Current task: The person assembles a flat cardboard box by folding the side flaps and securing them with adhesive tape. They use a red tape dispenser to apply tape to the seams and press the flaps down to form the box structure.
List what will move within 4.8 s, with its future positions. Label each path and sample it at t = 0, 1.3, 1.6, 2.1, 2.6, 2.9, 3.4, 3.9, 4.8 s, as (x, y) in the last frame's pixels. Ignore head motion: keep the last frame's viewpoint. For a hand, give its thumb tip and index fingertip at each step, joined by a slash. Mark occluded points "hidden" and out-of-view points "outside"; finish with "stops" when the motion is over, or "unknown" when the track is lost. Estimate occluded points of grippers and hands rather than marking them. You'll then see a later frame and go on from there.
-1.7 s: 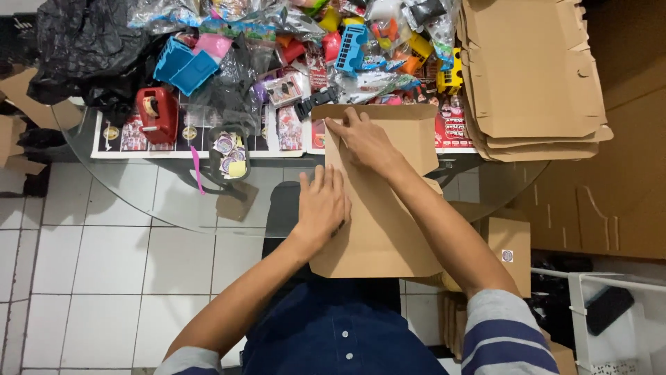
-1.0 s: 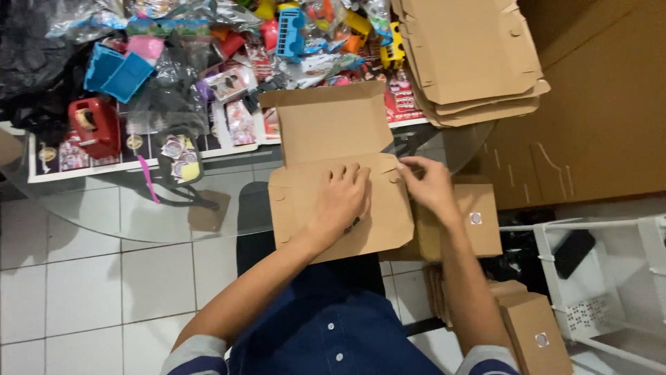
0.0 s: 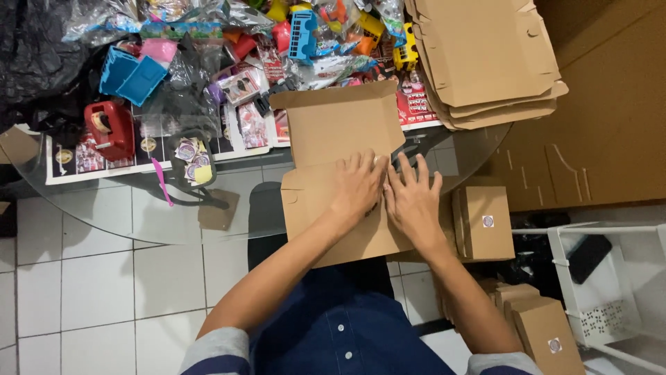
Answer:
brown cardboard box blank: (346, 173) (349, 176) (351, 178) (348, 176) (337, 170) (331, 164) (328, 159) (324, 158) (329, 155)
left hand: (382, 180)/(383, 160) (298, 188)/(284, 181) (300, 161)/(276, 155) (283, 156)/(281, 155) (268, 146)/(273, 141) (260, 140)/(268, 133) (313, 139)/(301, 103) (341, 160)/(337, 139) (304, 164)/(304, 136)
right hand: (386, 184)/(389, 169) (404, 172)/(417, 148) (402, 158)/(419, 138) (400, 138)/(397, 134) (407, 143)/(409, 122) (392, 184)/(397, 167) (387, 166)/(394, 157) (375, 155)/(375, 147) (372, 149)/(372, 148)

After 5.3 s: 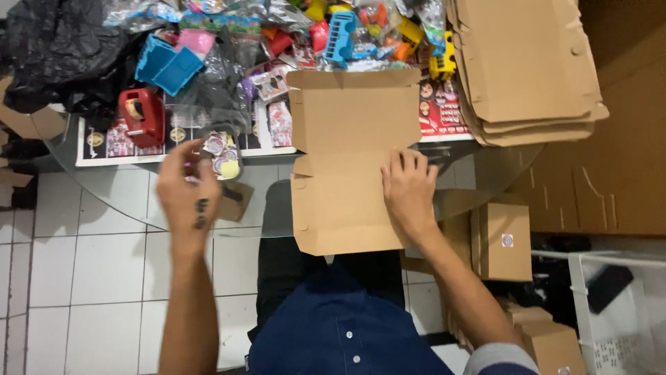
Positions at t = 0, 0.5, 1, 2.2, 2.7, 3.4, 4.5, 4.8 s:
small piece of clear tape: hidden hidden hidden hidden hidden hidden (312, 167) (375, 182)
left hand: (204, 163)/(202, 142) (99, 140)/(93, 132) (136, 122)/(135, 129) (147, 137)/(155, 147) (145, 139)/(153, 145) (147, 138)/(152, 143) (308, 161)/(312, 165) (371, 173)/(379, 180)
right hand: (383, 168)/(392, 152) (382, 170)/(389, 166) (384, 168)/(386, 158) (382, 166)/(382, 160) (384, 168)/(383, 160) (386, 171)/(386, 162) (372, 180)/(366, 169) (387, 195)/(378, 183)

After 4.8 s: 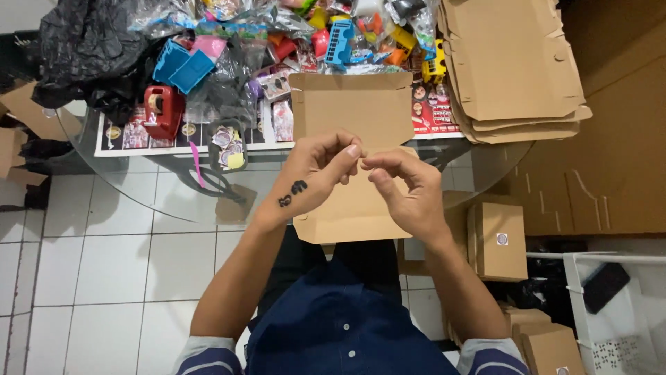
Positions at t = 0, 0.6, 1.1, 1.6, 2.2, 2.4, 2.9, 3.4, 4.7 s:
small piece of clear tape: (362, 156) (365, 158) (370, 173) (375, 165) (398, 151) (399, 152) (399, 149) (389, 147) (388, 146)
left hand: (357, 147)/(366, 155) (357, 159)/(365, 156) (335, 150)/(339, 111) (373, 154)/(375, 151) (389, 151)/(396, 138) (394, 150)/(400, 138) (377, 174)/(372, 148) (379, 175)/(371, 148) (379, 177)/(376, 144)
right hand: (373, 168)/(365, 158) (370, 159)/(370, 161) (374, 166)/(374, 172) (379, 166)/(379, 172) (409, 153)/(395, 153) (408, 153)/(402, 157) (401, 148)/(400, 150) (390, 148)/(390, 150) (389, 146)/(390, 150)

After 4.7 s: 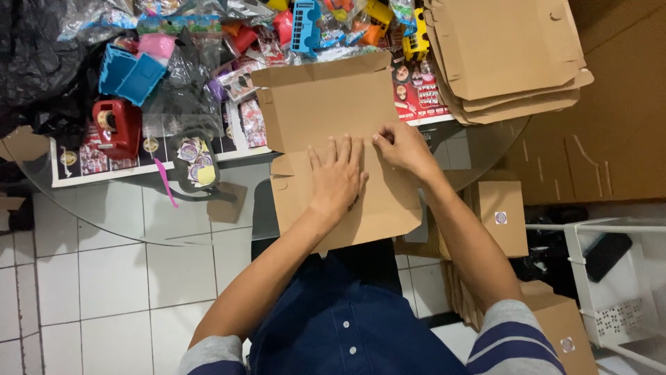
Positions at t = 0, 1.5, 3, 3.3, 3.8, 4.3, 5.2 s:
right hand: (374, 140)/(375, 143) (382, 135)/(381, 139) (379, 139)/(379, 144) (376, 141)/(382, 145) (365, 160)/(368, 143) (374, 159)/(377, 143) (397, 157)/(411, 141)

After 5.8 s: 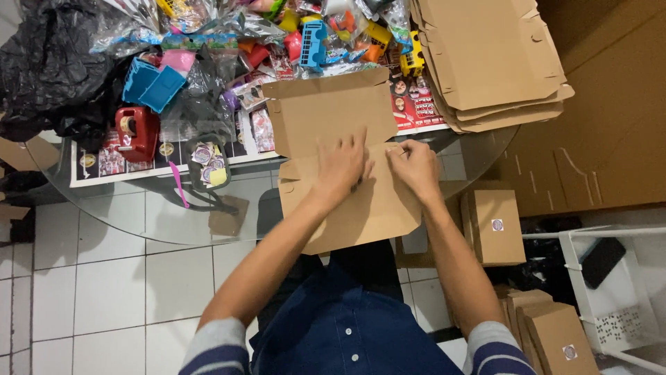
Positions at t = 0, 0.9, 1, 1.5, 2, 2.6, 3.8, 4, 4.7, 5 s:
brown cardboard box blank: (340, 160) (339, 161) (338, 157) (338, 156) (339, 156) (340, 156) (354, 162) (354, 163) (357, 163) (361, 159)
left hand: (371, 163)/(363, 129) (398, 168)/(393, 161) (408, 188)/(398, 173) (398, 171)/(390, 173) (383, 160)/(387, 164) (375, 152)/(370, 151) (394, 156)/(393, 161) (395, 163)/(395, 168) (398, 154)/(405, 156) (401, 152)/(406, 152)
right hand: (392, 151)/(393, 152) (399, 151)/(396, 152) (401, 150)/(395, 154) (401, 150)/(397, 150) (397, 154)/(395, 154) (389, 168)/(395, 153) (407, 147)/(403, 154) (409, 149)/(404, 157) (411, 148)/(409, 153) (413, 150)/(411, 155)

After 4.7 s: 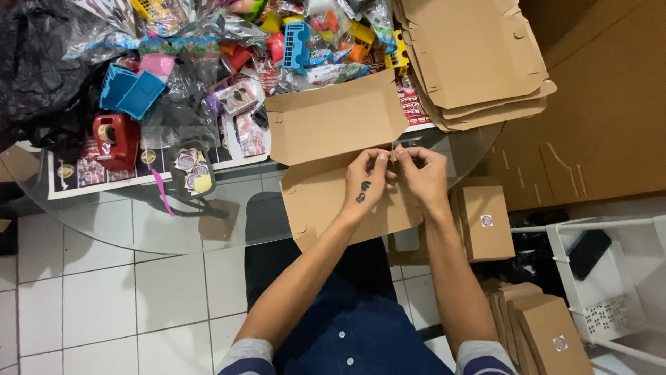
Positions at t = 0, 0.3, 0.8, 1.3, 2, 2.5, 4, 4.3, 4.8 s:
brown cardboard box blank: (343, 165) (347, 160) (349, 158) (352, 155) (352, 157) (352, 157) (343, 171) (346, 171) (349, 169)
left hand: (383, 155)/(391, 157) (387, 153)/(392, 153) (400, 151)/(398, 153) (391, 153)/(395, 157) (394, 156)/(398, 164) (384, 163)/(383, 154) (291, 179)/(297, 184) (302, 181)/(305, 186) (298, 181)/(308, 182)
right hand: (397, 148)/(395, 154) (400, 150)/(398, 155) (399, 150)/(397, 150) (397, 153)/(396, 150) (397, 148)/(397, 150) (401, 149)/(399, 150) (310, 175)/(311, 174) (314, 179)/(311, 178) (313, 170)/(308, 169)

